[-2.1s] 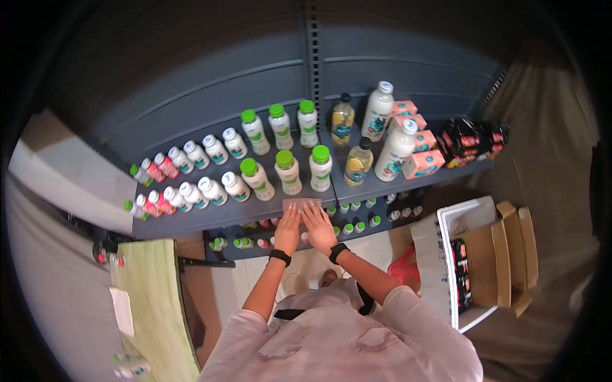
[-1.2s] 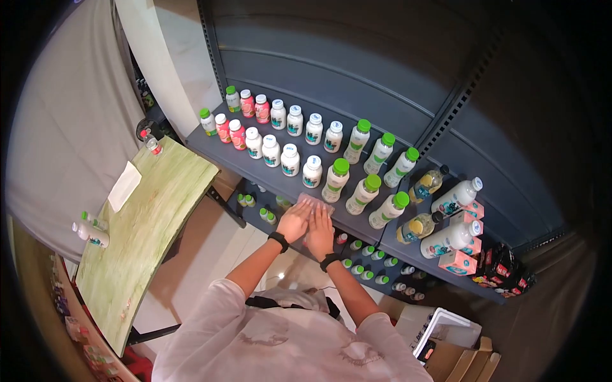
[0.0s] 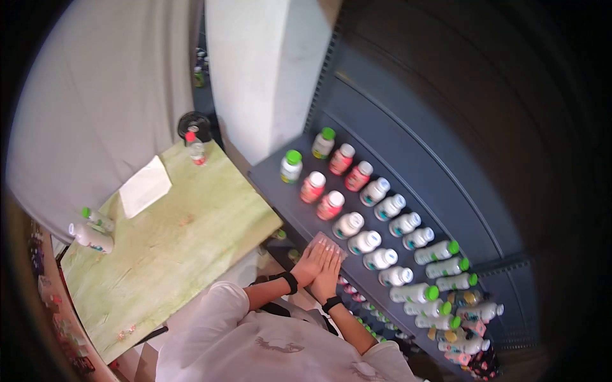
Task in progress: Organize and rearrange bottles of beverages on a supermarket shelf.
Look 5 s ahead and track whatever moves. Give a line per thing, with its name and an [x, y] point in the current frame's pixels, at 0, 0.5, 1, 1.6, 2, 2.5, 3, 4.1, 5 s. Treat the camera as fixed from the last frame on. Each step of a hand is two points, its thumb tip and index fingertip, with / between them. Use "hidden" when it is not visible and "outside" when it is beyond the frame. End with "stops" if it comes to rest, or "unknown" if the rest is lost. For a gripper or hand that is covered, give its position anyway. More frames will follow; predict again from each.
pinkish-purple cleaning cloth: [328, 247] [276, 192] [264, 175] [262, 173] [261, 171] [264, 176] [276, 188] [333, 252] [373, 292]
left hand: [319, 265]/[326, 247] [270, 213]/[275, 193] [256, 195]/[262, 172] [257, 189]/[261, 170] [259, 190]/[261, 169] [260, 195]/[262, 174] [274, 205]/[275, 185] [325, 270]/[329, 250] [359, 308]/[369, 292]
right hand: [309, 272]/[324, 248] [266, 215]/[275, 194] [253, 199]/[259, 175] [250, 198]/[258, 171] [250, 197]/[257, 171] [258, 200]/[264, 176] [272, 216]/[277, 190] [329, 275]/[336, 258] [362, 311]/[374, 297]

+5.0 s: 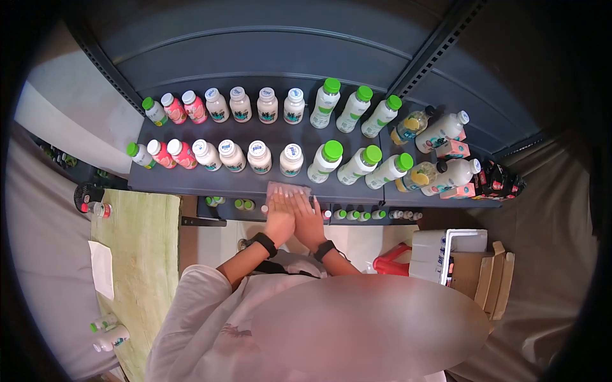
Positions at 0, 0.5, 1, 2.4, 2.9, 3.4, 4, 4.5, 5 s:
pinkish-purple cleaning cloth: [288, 191] [297, 191] [294, 186] [295, 188] [279, 189] [206, 186] [158, 185] [136, 183] [136, 181]
left hand: [290, 216]/[285, 194] [295, 219]/[293, 195] [293, 214]/[291, 193] [291, 213]/[291, 193] [275, 216]/[274, 194] [209, 210]/[203, 191] [167, 206]/[156, 190] [145, 201]/[136, 186] [143, 199]/[134, 185]
right hand: [293, 217]/[291, 195] [297, 216]/[298, 195] [295, 208]/[295, 189] [292, 209]/[295, 190] [278, 212]/[280, 192] [211, 209]/[207, 189] [167, 204]/[157, 186] [145, 200]/[135, 183] [145, 194]/[135, 181]

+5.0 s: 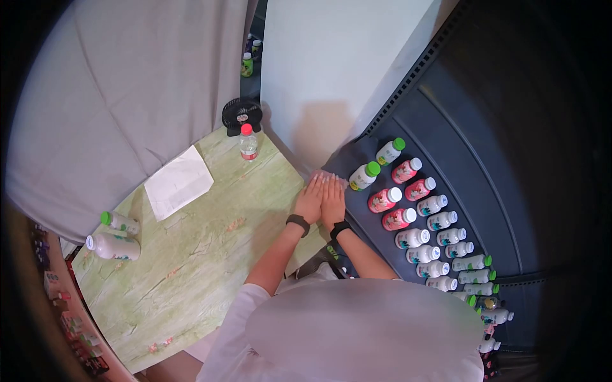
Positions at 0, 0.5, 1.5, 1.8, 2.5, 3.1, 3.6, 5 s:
pinkish-purple cleaning cloth: [329, 180] [336, 190] [392, 257] [414, 284] [437, 319] [443, 330] stops
left hand: [320, 200]/[322, 180] [325, 214]/[329, 191] [381, 276]/[390, 259] [399, 298]/[408, 285] [424, 326]/[434, 318] [432, 337]/[440, 329] [431, 340]/[441, 332] [432, 342]/[441, 335]
right hand: [323, 198]/[327, 179] [329, 210]/[334, 190] [383, 276]/[394, 260] [403, 300]/[415, 287] [428, 331]/[439, 322] [436, 339]/[444, 333] [437, 341]/[444, 336] [438, 342]/[444, 339]

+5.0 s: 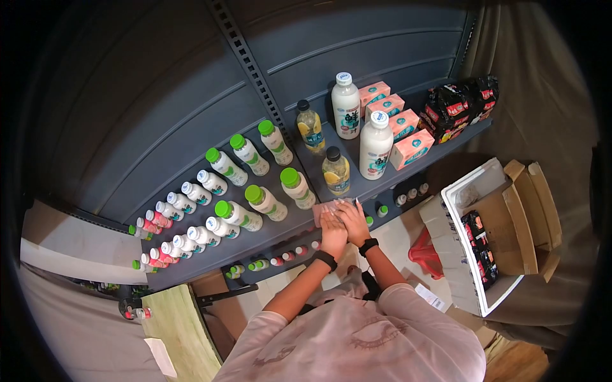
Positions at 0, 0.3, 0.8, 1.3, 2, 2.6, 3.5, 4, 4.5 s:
pinkish-purple cleaning cloth: [331, 210] [342, 204] [357, 196] [356, 198] [364, 195] [351, 220] [333, 253] [249, 295] [183, 325]
large white milk bottle: [376, 147] [376, 147] [376, 147] [379, 151] [378, 157] [384, 181] [341, 264] [237, 314] [177, 355]
left hand: [339, 227]/[332, 213] [349, 225]/[343, 209] [366, 211]/[361, 197] [391, 124]/[377, 110] [388, 134]/[372, 127] [403, 200]/[406, 177] [346, 263]/[339, 261] [233, 325]/[224, 320] [171, 365]/[169, 367]
right hand: [338, 221]/[335, 212] [349, 215]/[348, 205] [361, 206]/[359, 196] [364, 207]/[361, 195] [362, 206]/[365, 195] [388, 208]/[383, 210] [340, 252]/[335, 255] [253, 290]/[252, 294] [181, 324]/[187, 328]

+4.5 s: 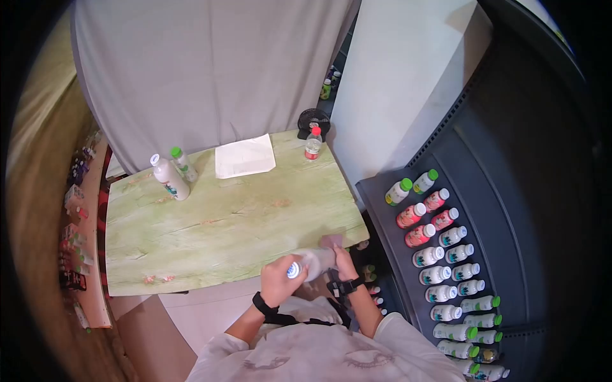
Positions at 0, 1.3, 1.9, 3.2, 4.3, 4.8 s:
pinkish-purple cleaning cloth: [331, 243] [271, 190] [266, 194] [261, 192] [270, 203] [250, 191]
large white milk bottle: [312, 263] [270, 204] [272, 203] [256, 203] [255, 204] [248, 205]
left hand: [306, 266]/[299, 260] [276, 207]/[263, 183] [275, 202]/[270, 187] [255, 193]/[244, 197] [248, 202]/[240, 197] [246, 202]/[235, 200]
right hand: [335, 243]/[327, 247] [275, 193]/[265, 192] [280, 189]/[267, 197] [269, 189]/[257, 190] [275, 197]/[263, 202] [258, 191]/[248, 188]

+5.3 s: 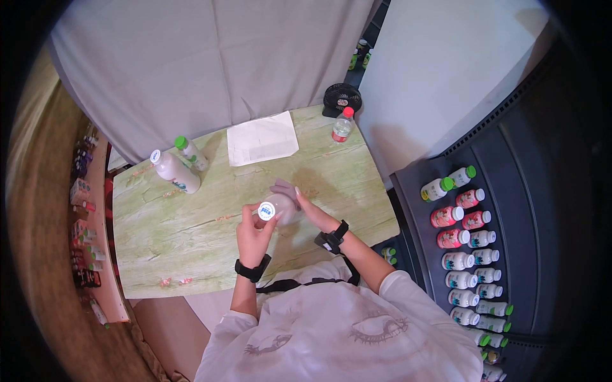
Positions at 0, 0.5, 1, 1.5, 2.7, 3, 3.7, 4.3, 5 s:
pinkish-purple cleaning cloth: [286, 189] [294, 192] [274, 190] [275, 186] [265, 189] [277, 188] [253, 188] [245, 180] [226, 175]
large white milk bottle: [277, 208] [279, 208] [271, 207] [266, 205] [267, 205] [265, 205] [249, 206] [245, 198] [238, 192]
left hand: [276, 216]/[261, 207] [273, 214]/[259, 209] [273, 212]/[260, 199] [262, 209]/[250, 206] [272, 216]/[257, 199] [269, 218]/[253, 208] [255, 210]/[239, 203] [251, 202]/[236, 193] [241, 203]/[225, 186]
right hand: [298, 187]/[278, 186] [301, 189]/[285, 192] [286, 189]/[270, 183] [287, 188]/[269, 180] [279, 191]/[264, 184] [287, 185]/[270, 182] [265, 186]/[247, 180] [255, 180]/[242, 173] [227, 193]/[226, 169]

